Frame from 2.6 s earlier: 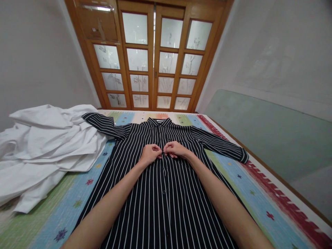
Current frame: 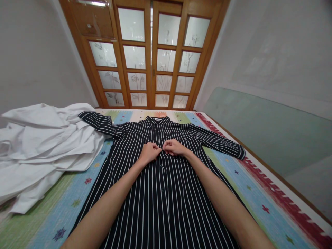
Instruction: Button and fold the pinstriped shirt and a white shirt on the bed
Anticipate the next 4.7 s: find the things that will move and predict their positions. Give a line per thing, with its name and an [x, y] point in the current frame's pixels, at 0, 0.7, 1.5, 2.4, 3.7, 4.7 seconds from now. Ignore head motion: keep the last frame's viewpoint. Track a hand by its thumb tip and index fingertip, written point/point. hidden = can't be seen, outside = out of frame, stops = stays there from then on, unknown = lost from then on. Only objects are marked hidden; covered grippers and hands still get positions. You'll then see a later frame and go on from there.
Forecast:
left hand: [159, 150]/[160, 153] [157, 151]/[160, 148] [156, 169]/[162, 164] [159, 168]/[162, 170] [162, 166]/[162, 166] [162, 167]/[162, 169]
right hand: [163, 149]/[164, 150] [161, 149]/[163, 150] [162, 167]/[164, 165] [164, 167]/[164, 169] [163, 170]/[164, 167] [165, 167]/[164, 167]

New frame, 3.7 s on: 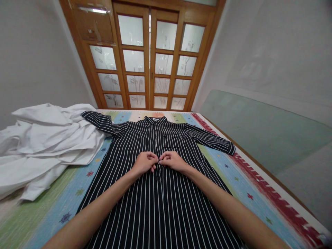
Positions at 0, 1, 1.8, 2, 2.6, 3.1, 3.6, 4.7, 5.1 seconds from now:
left hand: [158, 160]/[158, 161] [158, 161]/[158, 163] [157, 158]/[156, 161] [156, 159]/[155, 161] [156, 172]/[156, 173] [160, 181]/[158, 180] [160, 181]/[159, 182] [159, 179]/[154, 179] [159, 179]/[155, 178]
right hand: [159, 164]/[160, 161] [161, 161]/[160, 161] [160, 161]/[160, 160] [160, 161]/[159, 162] [161, 175]/[156, 173] [161, 171]/[165, 176] [166, 167]/[166, 171] [158, 177]/[160, 178] [163, 178]/[159, 174]

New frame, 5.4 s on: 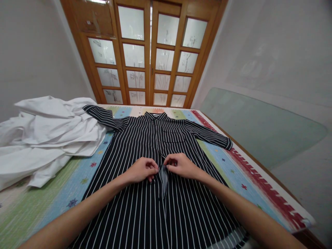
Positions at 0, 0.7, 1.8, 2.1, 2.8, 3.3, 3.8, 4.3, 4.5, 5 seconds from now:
right hand: [169, 167]/[164, 167] [164, 171]/[162, 169] [165, 172]/[163, 170] [163, 173]/[163, 171] [164, 172]/[160, 171] [161, 173]/[161, 170] [162, 175]/[159, 168] [162, 175]/[162, 172] [162, 173]/[160, 172] [163, 172]/[162, 174]

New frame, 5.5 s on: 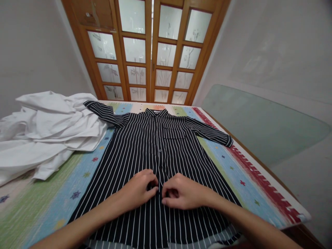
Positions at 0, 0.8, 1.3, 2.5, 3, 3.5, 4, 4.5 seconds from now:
left hand: [155, 188]/[157, 189] [155, 195]/[157, 197] [158, 188]/[157, 190] [164, 193]/[158, 187] [163, 193]/[161, 192] [163, 194]/[160, 196] [163, 193]/[159, 195] [162, 197]/[157, 187]
right hand: [165, 204]/[164, 202] [164, 192]/[166, 188] [165, 187]/[172, 194] [165, 187]/[164, 193] [163, 196]/[164, 194] [163, 197]/[162, 194] [166, 194]/[164, 194] [166, 194]/[164, 197]

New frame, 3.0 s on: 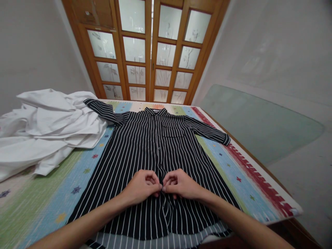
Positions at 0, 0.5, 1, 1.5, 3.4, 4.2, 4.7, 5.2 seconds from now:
black pinstriped shirt: [160, 155] [159, 155] [159, 155] [159, 155] [158, 161] stops
left hand: [162, 188]/[160, 187] [161, 190]/[159, 192] [162, 188]/[158, 190] [161, 192]/[156, 183] [122, 245]/[125, 226] unknown
right hand: [162, 191]/[163, 189] [162, 192]/[161, 190] [165, 190]/[163, 189] [165, 189]/[163, 192] [202, 240]/[199, 226] [173, 234]/[174, 230] [165, 241]/[175, 242] [167, 241]/[178, 239]

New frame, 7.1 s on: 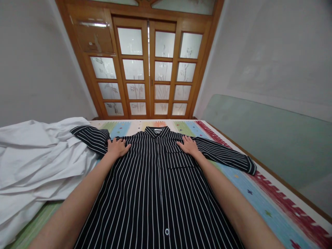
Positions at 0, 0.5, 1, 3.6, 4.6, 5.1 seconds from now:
left hand: [131, 143]/[126, 143] [150, 142]/[146, 136] [150, 138]/[145, 135] [167, 169]/[164, 157] [167, 165]/[173, 155] [165, 159]/[170, 156]

